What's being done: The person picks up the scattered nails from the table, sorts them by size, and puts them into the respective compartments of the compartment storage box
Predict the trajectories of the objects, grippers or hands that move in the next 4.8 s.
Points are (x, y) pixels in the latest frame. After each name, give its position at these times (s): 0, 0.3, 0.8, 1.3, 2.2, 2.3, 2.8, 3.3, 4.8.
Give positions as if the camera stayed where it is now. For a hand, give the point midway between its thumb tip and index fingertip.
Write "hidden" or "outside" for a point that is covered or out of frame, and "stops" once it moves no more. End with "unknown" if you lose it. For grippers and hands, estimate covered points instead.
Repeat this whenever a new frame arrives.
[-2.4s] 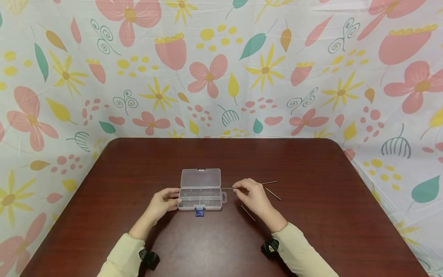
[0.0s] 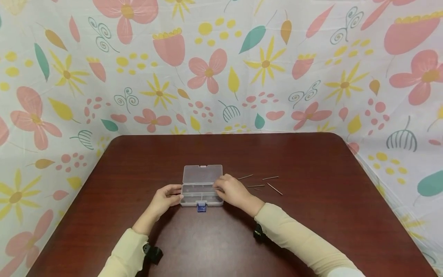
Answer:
long silver nail: (271, 178) (271, 178) hidden hidden (270, 179) (270, 179) (272, 179) (272, 178) (256, 176)
right hand: (221, 189) (231, 187) (254, 180) (274, 175) (287, 178) (287, 178) (291, 180) (289, 179) (268, 178)

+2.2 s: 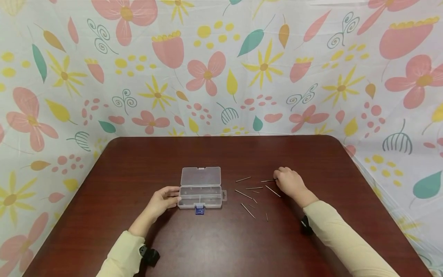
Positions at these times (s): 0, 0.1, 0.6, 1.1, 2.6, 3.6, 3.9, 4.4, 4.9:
long silver nail: (269, 181) (269, 181) (270, 181) (271, 180) (254, 178) (226, 182) (218, 184) (210, 186) (208, 188)
right hand: (285, 180) (285, 180) (289, 182) (287, 180) (267, 180) (238, 183) (231, 184) (222, 187) (219, 190)

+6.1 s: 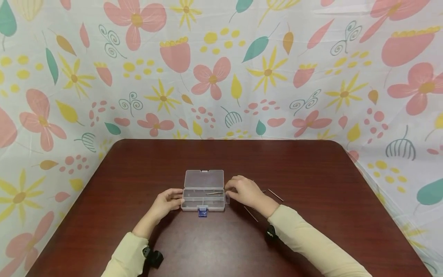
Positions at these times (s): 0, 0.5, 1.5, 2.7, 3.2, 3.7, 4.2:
right hand: (233, 191) (254, 192) (279, 196) (289, 202) (289, 200) (285, 196) (280, 188)

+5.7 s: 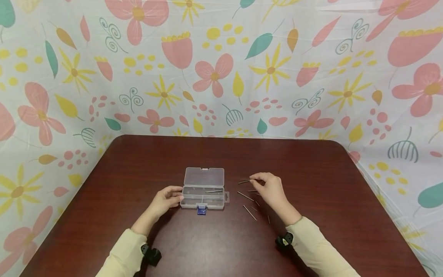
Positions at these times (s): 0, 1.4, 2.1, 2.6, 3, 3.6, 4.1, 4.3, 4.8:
long silver nail: (245, 179) (218, 188) (215, 193) stops
right hand: (258, 179) (231, 189) (227, 191) (228, 189) (238, 187) (259, 188) (269, 190) (271, 191) (276, 192)

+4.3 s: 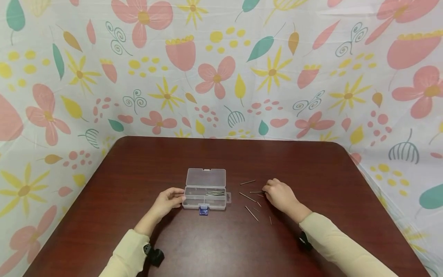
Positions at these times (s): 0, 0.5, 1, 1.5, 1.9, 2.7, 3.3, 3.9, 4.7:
long silver nail: (258, 192) (260, 193) (261, 191) (258, 189) (252, 186) (234, 184) (220, 188) (215, 191) (215, 192)
right hand: (273, 192) (278, 192) (280, 193) (276, 191) (270, 190) (250, 187) (236, 189) (229, 191) (231, 194)

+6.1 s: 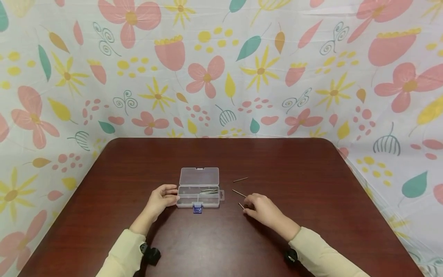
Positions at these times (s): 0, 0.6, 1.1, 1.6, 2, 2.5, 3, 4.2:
long silver nail: (244, 209) (242, 208) (239, 209) (239, 210) (240, 207) (242, 208) (242, 202) (209, 189)
right hand: (251, 208) (253, 211) (252, 209) (254, 209) (251, 207) (254, 209) (253, 204) (223, 189)

